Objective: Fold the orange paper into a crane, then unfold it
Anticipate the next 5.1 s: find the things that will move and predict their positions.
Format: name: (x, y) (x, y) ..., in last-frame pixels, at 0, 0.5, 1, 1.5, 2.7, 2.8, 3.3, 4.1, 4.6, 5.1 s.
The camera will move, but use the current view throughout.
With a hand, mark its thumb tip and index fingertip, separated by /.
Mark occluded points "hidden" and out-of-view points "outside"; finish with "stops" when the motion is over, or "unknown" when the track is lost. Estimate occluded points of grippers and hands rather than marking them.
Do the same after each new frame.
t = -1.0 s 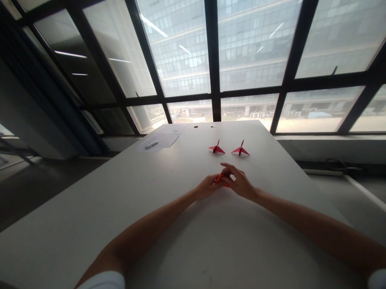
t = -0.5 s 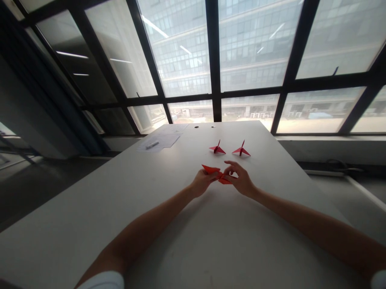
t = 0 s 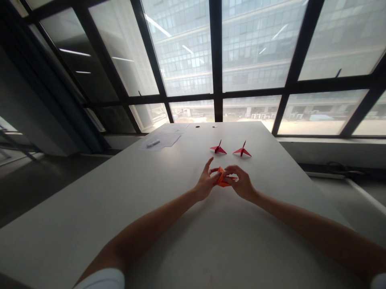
orange origami paper: (223, 177) (225, 173) (223, 173) (223, 171) (220, 176) (220, 176) (223, 173) (221, 175) (220, 175) (223, 185)
left hand: (222, 172)/(218, 161) (221, 171)/(224, 171) (221, 173)/(222, 166) (222, 173)/(222, 171) (217, 171)/(216, 163) (217, 171)/(216, 164) (218, 171)/(218, 172) (221, 170)/(221, 173) (222, 173)/(221, 172) (221, 180)/(220, 169)
right hand: (225, 177)/(226, 171) (233, 165)/(231, 161) (225, 173)/(224, 172) (223, 175)/(222, 175) (224, 180)/(223, 183) (224, 180)/(223, 183) (224, 177)/(223, 178) (223, 177)/(221, 178) (226, 172)/(223, 168) (226, 175)/(223, 176)

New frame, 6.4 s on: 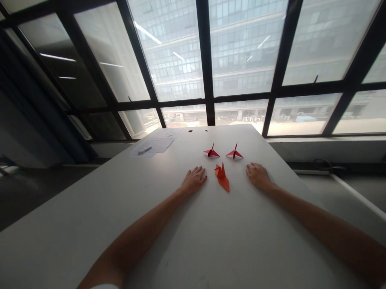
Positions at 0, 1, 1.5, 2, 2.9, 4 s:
orange origami paper: (223, 177) (216, 168) (213, 177) (214, 176) (211, 176) (214, 180)
left hand: (206, 177)/(206, 170) (206, 173)/(207, 167) (212, 174)/(215, 174) (212, 175)/(214, 174) (206, 171)/(205, 168) (210, 174)/(209, 173)
right hand: (248, 171)/(247, 167) (217, 168)/(216, 170) (216, 170)/(214, 171) (215, 169)/(214, 170) (212, 172)/(213, 175) (214, 174)/(216, 179)

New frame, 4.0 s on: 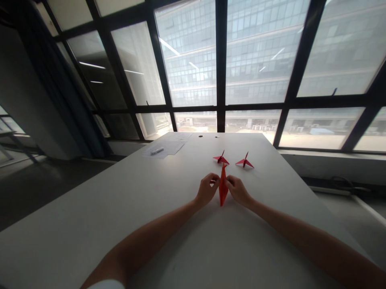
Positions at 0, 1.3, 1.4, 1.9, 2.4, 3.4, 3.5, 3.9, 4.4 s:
right hand: (225, 180)/(226, 186) (226, 180)/(225, 181) (227, 179)/(225, 183) (227, 181)/(226, 181) (228, 176)/(227, 180) (226, 178)/(226, 183) (225, 180)/(225, 183) (228, 178)/(228, 178) (236, 173)/(232, 176)

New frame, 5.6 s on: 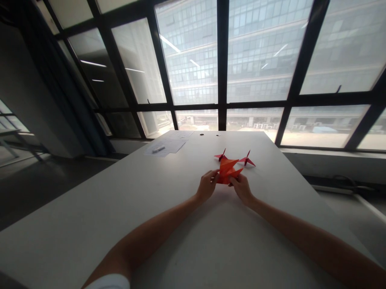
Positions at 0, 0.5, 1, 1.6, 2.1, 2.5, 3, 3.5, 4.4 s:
orange origami paper: (227, 172) (224, 168) (226, 168) (217, 164) (221, 155) (189, 176) (176, 197) (180, 192) (170, 195)
red paper crane: (221, 156) (221, 156) (221, 156) (221, 156) (221, 156) (221, 156) (221, 156) (220, 157) (220, 170)
left hand: (219, 176)/(222, 171) (212, 169)/(215, 170) (221, 178)/(212, 164) (205, 165)/(208, 170) (195, 159)/(196, 161) (144, 142)/(141, 136) (189, 194)/(190, 182) (195, 180)/(191, 172) (205, 160)/(205, 156)
right hand: (229, 177)/(228, 178) (229, 176)/(229, 183) (230, 176)/(227, 177) (231, 172)/(229, 171) (233, 161)/(233, 163) (204, 184)/(199, 183) (202, 196)/(188, 187) (217, 164)/(220, 158) (221, 173)/(220, 176)

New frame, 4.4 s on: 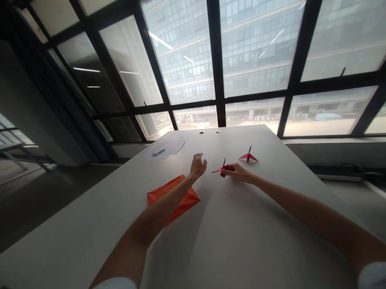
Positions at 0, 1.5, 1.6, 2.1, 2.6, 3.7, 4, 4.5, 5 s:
red paper crane: (223, 169) (227, 164) (226, 164) (224, 163) (225, 165) (230, 169) (228, 170) (231, 162) (223, 165)
left hand: (207, 160)/(206, 156) (224, 164)/(230, 165) (227, 167)/(229, 164) (226, 165)/(226, 163) (224, 165)/(222, 161) (229, 172)/(230, 170) (225, 168)/(225, 165) (221, 161)/(212, 159) (226, 166)/(219, 156)
right hand: (223, 172)/(222, 175) (233, 169)/(229, 166) (232, 169)/(229, 165) (235, 167)/(232, 167) (227, 178)/(225, 176) (238, 165)/(238, 163) (238, 162)/(241, 161) (241, 160)/(242, 161) (238, 165)/(236, 167)

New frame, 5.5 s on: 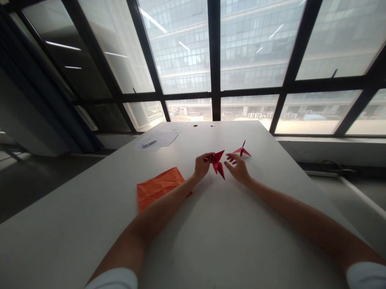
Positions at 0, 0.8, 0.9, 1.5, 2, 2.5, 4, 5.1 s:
red paper crane: (218, 162) (227, 161) (227, 161) (225, 158) (227, 166) (222, 162) (214, 153) (223, 161)
left hand: (214, 156)/(215, 154) (217, 167)/(221, 162) (218, 167)/(222, 162) (219, 157)/(220, 162) (227, 169)/(223, 153) (218, 160)/(221, 155) (207, 147)/(208, 153) (220, 161)/(220, 160)
right hand: (225, 163)/(225, 157) (235, 155)/(237, 155) (237, 154)/(239, 154) (234, 155)/(236, 155) (234, 155)/(235, 154) (226, 160)/(231, 155) (227, 155)/(229, 149) (226, 163)/(225, 161)

